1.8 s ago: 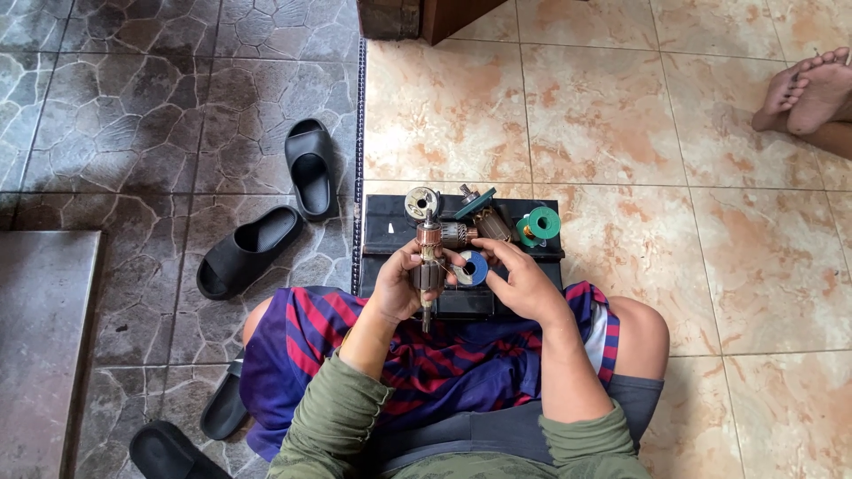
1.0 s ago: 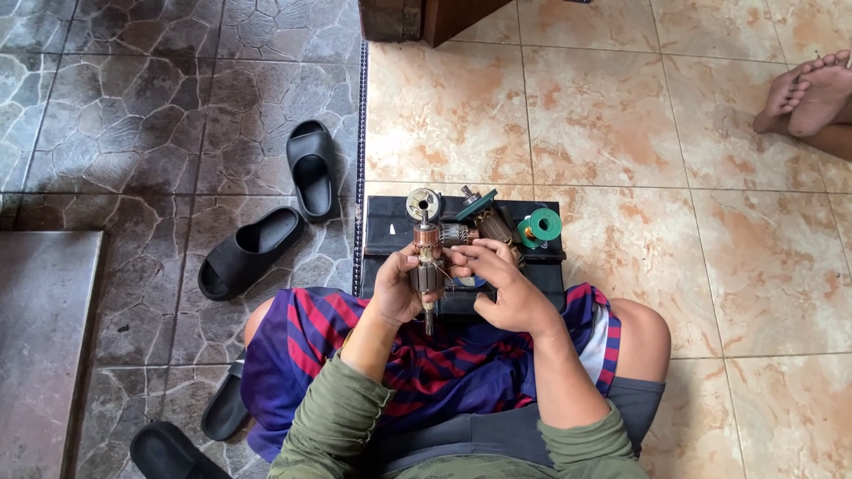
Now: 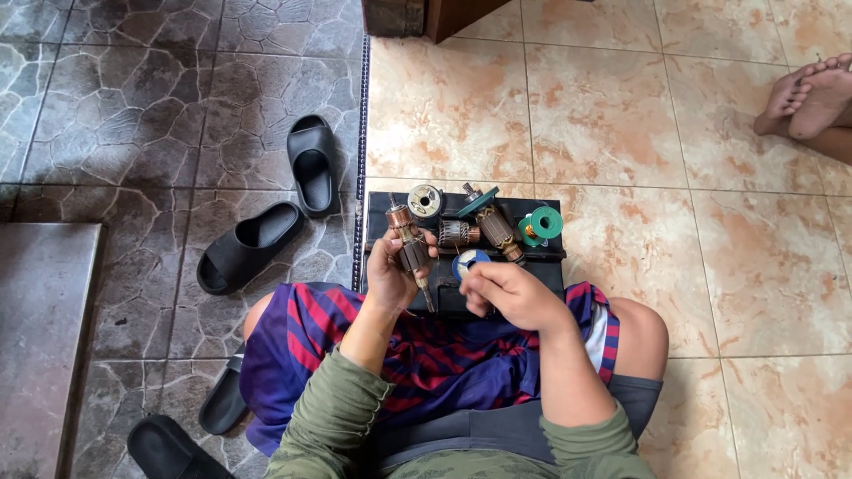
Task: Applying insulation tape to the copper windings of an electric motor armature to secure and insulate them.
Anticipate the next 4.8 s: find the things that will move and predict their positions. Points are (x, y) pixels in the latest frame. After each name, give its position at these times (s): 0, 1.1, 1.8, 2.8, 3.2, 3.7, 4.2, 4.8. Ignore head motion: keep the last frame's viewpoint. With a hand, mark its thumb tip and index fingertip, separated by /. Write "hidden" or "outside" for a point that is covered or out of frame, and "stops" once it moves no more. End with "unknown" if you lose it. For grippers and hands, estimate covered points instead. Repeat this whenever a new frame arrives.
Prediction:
copper-wound motor armature with bare shaft: (411, 251) (404, 247) (443, 283) (420, 264) (413, 264) (422, 266) (443, 277) (452, 271)
left hand: (397, 239)/(413, 227) (389, 235)/(402, 222) (431, 271)/(469, 255) (403, 256)/(446, 216) (395, 257)/(442, 213) (407, 261)/(449, 224) (435, 266)/(462, 250) (454, 275)/(467, 249)
right hand: (468, 277)/(472, 302) (552, 232)/(540, 234) (501, 256)/(497, 257) (480, 316)/(481, 314) (467, 256)/(460, 255) (517, 225)/(512, 221) (552, 262)/(548, 261) (469, 279)/(465, 275)

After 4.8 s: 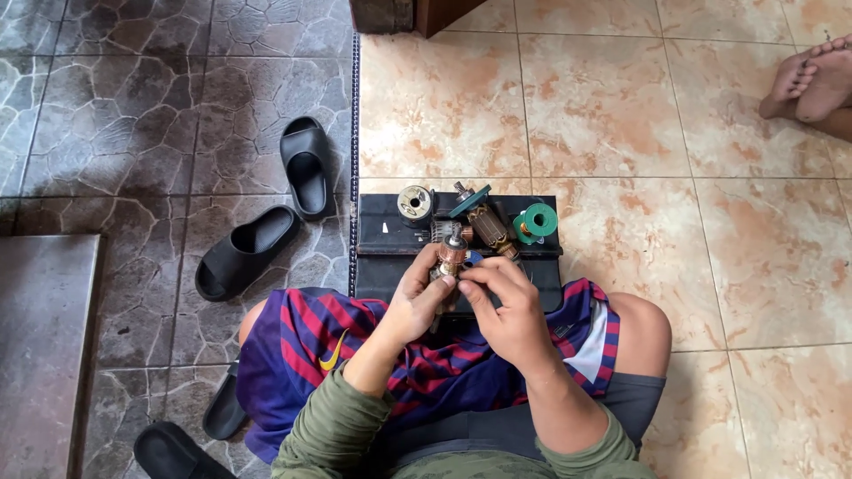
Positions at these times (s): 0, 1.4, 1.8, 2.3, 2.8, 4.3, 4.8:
left hand: (448, 276)/(461, 249) (439, 264)/(450, 237) (436, 259)/(445, 232) (447, 266)/(456, 238) (461, 280)/(470, 257) (437, 273)/(452, 257) (440, 275)/(455, 257)
right hand: (461, 281)/(457, 277) (468, 278)/(462, 280) (462, 283)/(457, 284) (467, 281)/(462, 282) (473, 274)/(470, 275) (579, 451)/(582, 470) outside

